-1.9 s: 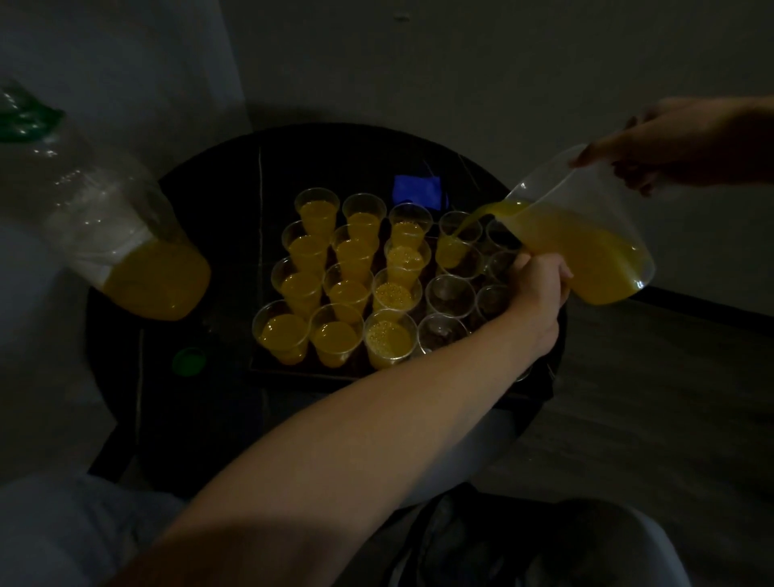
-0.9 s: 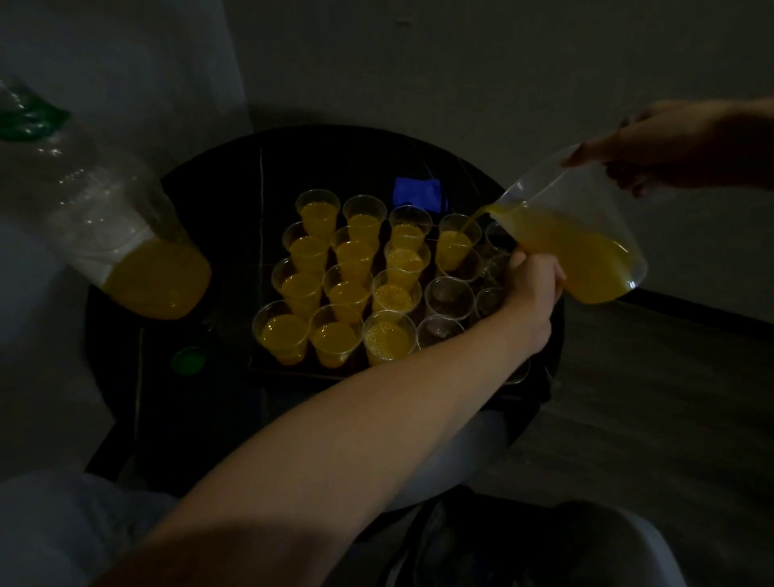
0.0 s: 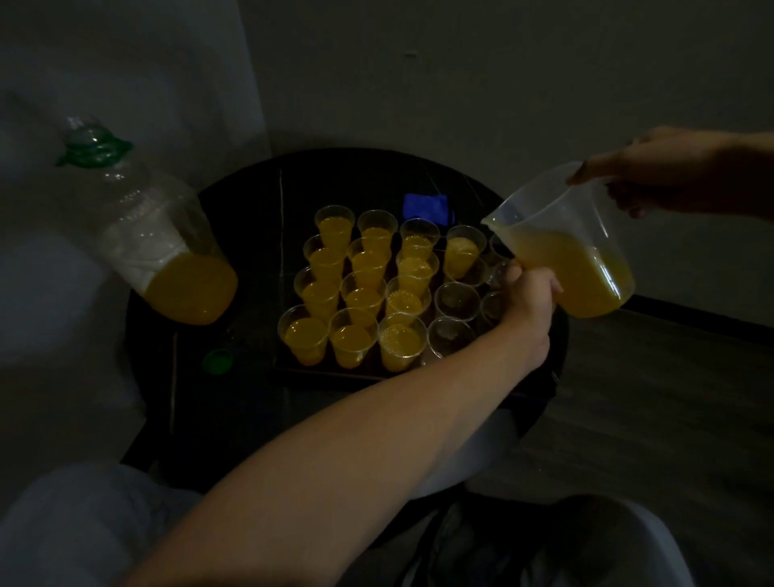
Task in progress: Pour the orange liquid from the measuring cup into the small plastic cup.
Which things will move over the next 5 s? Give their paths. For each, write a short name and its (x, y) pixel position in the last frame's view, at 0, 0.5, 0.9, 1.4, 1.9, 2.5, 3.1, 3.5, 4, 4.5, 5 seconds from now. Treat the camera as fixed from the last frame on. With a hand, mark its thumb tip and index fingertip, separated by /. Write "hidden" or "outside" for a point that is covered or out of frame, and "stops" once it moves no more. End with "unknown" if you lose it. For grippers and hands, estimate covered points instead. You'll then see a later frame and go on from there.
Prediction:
clear plastic measuring jug: (565, 241) (572, 263) (567, 263) (569, 266) (577, 269) (580, 271) (583, 266) (586, 269) (578, 267) (581, 281) (578, 294)
right hand: (565, 179)/(582, 197) (560, 203)/(588, 215) (546, 207)/(573, 220) (554, 206)/(582, 222) (561, 209)/(587, 227) (562, 210)/(593, 226) (560, 204)/(601, 216) (565, 209)/(605, 220) (560, 207)/(598, 229) (580, 214)/(600, 239) (564, 225)/(586, 245)

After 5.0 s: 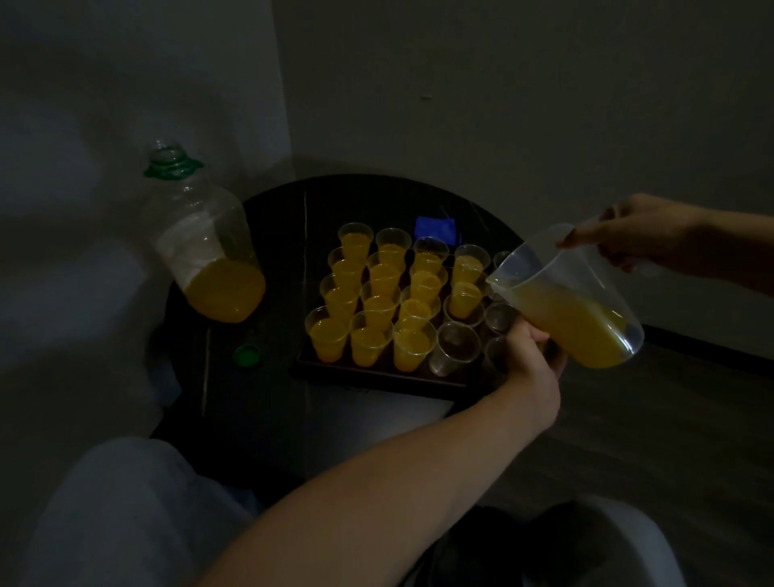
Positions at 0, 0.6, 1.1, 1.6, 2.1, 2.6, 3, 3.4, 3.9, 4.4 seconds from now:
clear plastic measuring jug: (566, 297) (567, 303) (569, 309) (570, 308) (573, 305) (576, 303) (575, 304) (572, 311) (568, 314) (561, 339)
right hand: (553, 237)/(574, 257) (546, 249)/(575, 265) (545, 253)/(576, 270) (543, 253)/(575, 268) (544, 251)/(578, 266) (543, 253)/(577, 260) (551, 249)/(580, 265) (550, 254)/(579, 271) (559, 258)/(579, 280) (556, 280)/(569, 303)

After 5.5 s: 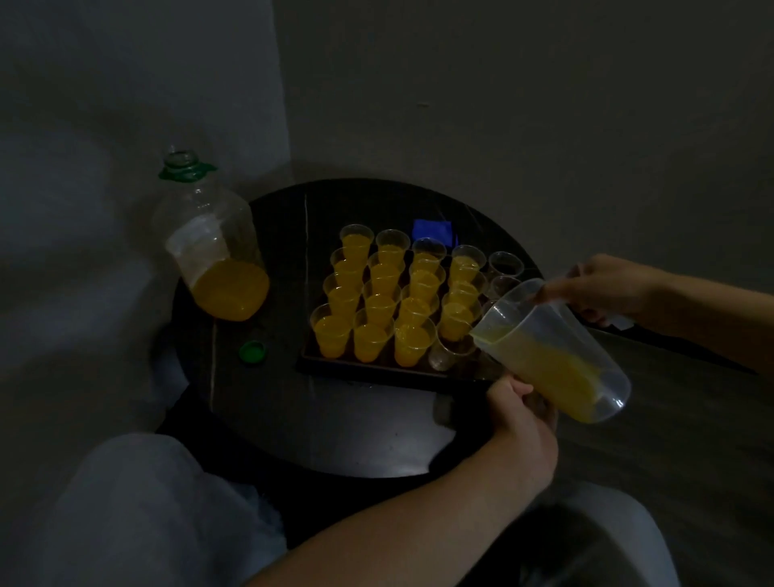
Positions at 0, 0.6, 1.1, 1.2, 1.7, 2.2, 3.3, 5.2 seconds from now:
clear plastic measuring jug: (550, 351) (551, 350) (552, 348) (551, 349) (550, 346) (552, 345) (556, 342) (583, 256)
left hand: (537, 381)/(541, 365) (540, 385)/(542, 367) (536, 381)/(543, 367) (536, 382)/(544, 367) (532, 384)/(544, 369) (534, 384)/(544, 366) (538, 379)/(555, 376) unknown
right hand: (528, 294)/(549, 313) (525, 295)/(548, 316) (522, 296)/(546, 312) (519, 298)/(546, 314) (512, 296)/(545, 307) (515, 293)/(546, 305) (511, 294)/(545, 300) (567, 215)/(594, 218)

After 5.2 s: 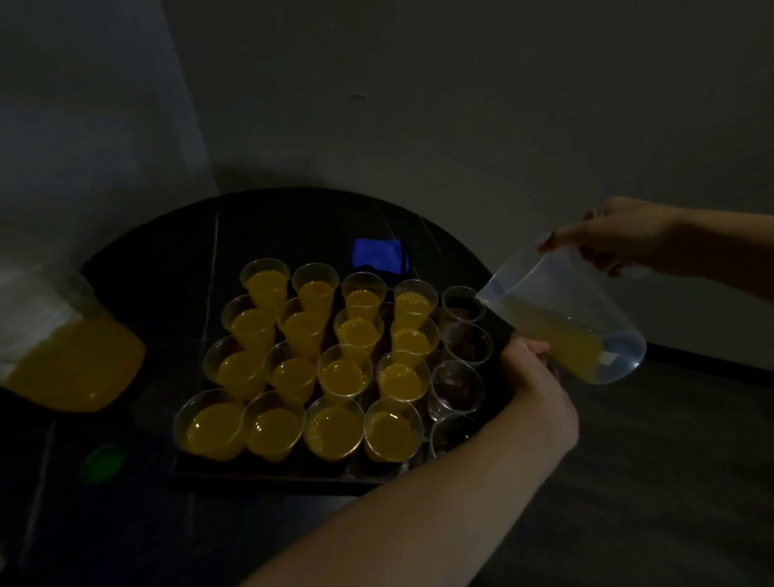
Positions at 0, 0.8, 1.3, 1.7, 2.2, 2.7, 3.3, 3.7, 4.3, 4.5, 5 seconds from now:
clear plastic measuring jug: (562, 310) (570, 309) (578, 308) (577, 308) (576, 308) (572, 309) (573, 302) (452, 244) (147, 148) (142, 183) (148, 224)
right hand: (538, 250)/(576, 257) (528, 252)/(569, 251) (531, 249)/(572, 249) (528, 250)/(570, 247) (518, 248)/(564, 241) (521, 243)/(566, 243) (554, 224)/(580, 237) (504, 157)/(501, 174) (172, 89)/(191, 102) (170, 138)/(178, 145) (175, 186)/(179, 195)

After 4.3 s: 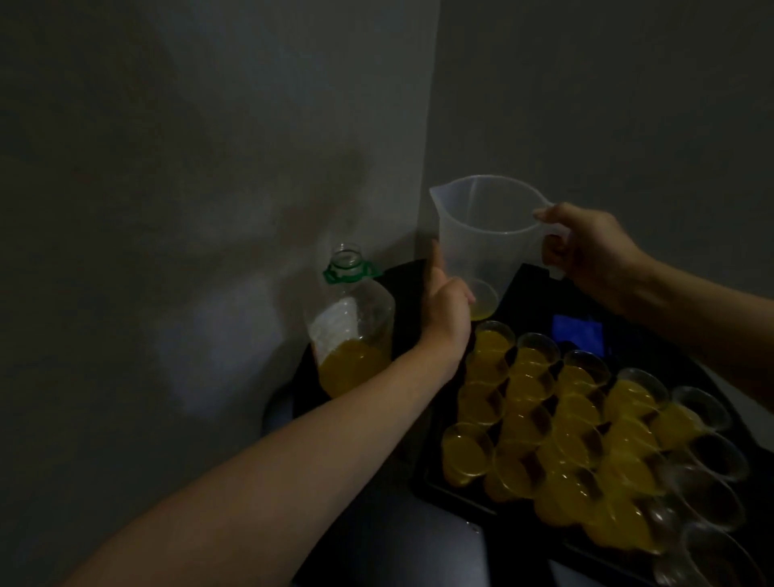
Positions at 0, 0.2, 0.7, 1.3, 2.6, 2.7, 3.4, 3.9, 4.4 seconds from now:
clear plastic measuring jug: (486, 242) (452, 258) (423, 281) (422, 298) (423, 316) stops
left hand: (465, 298)/(437, 242) (444, 308)/(412, 260) (432, 324)/(390, 292) (432, 346)/(391, 313) (348, 366)/(280, 318) (354, 375)/(277, 311) (377, 368)/(319, 316) (360, 360)/(313, 295) (342, 341)/(315, 258)
right hand: (534, 213)/(526, 216) (493, 235)/(488, 238) (457, 260)/(454, 265) (453, 278)/(449, 286) (357, 258)/(367, 228) (349, 280)/(353, 242) (356, 258)/(355, 257) (396, 218)/(397, 218) (426, 205)/(427, 207)

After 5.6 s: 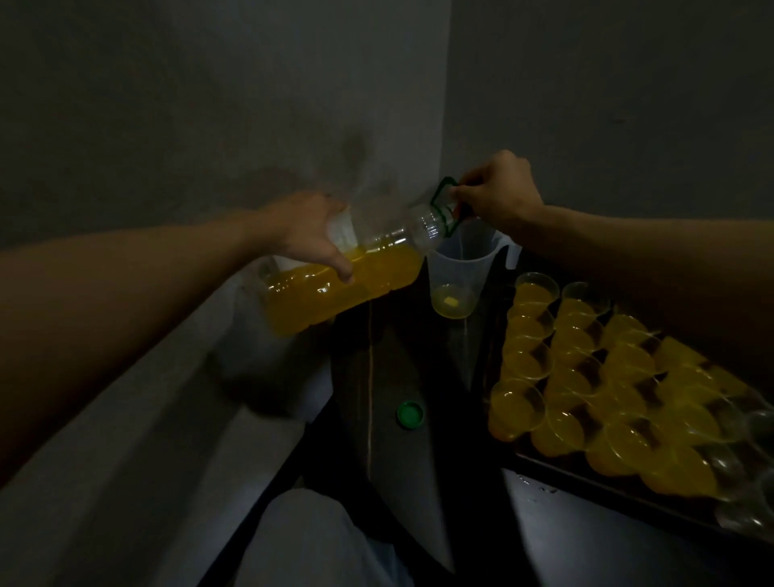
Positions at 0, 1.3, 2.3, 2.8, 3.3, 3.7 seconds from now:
large clear juice bottle with green handle: (357, 265) (353, 251) (354, 241) (355, 239) (354, 235) (355, 231)
left hand: (361, 286)/(345, 218) (357, 268)/(356, 197) (356, 261)/(358, 193) (357, 258)/(363, 185) (357, 257)/(364, 184) (357, 256)/(365, 178)
right hand: (455, 188)/(458, 195) (458, 206)/(462, 212) stops

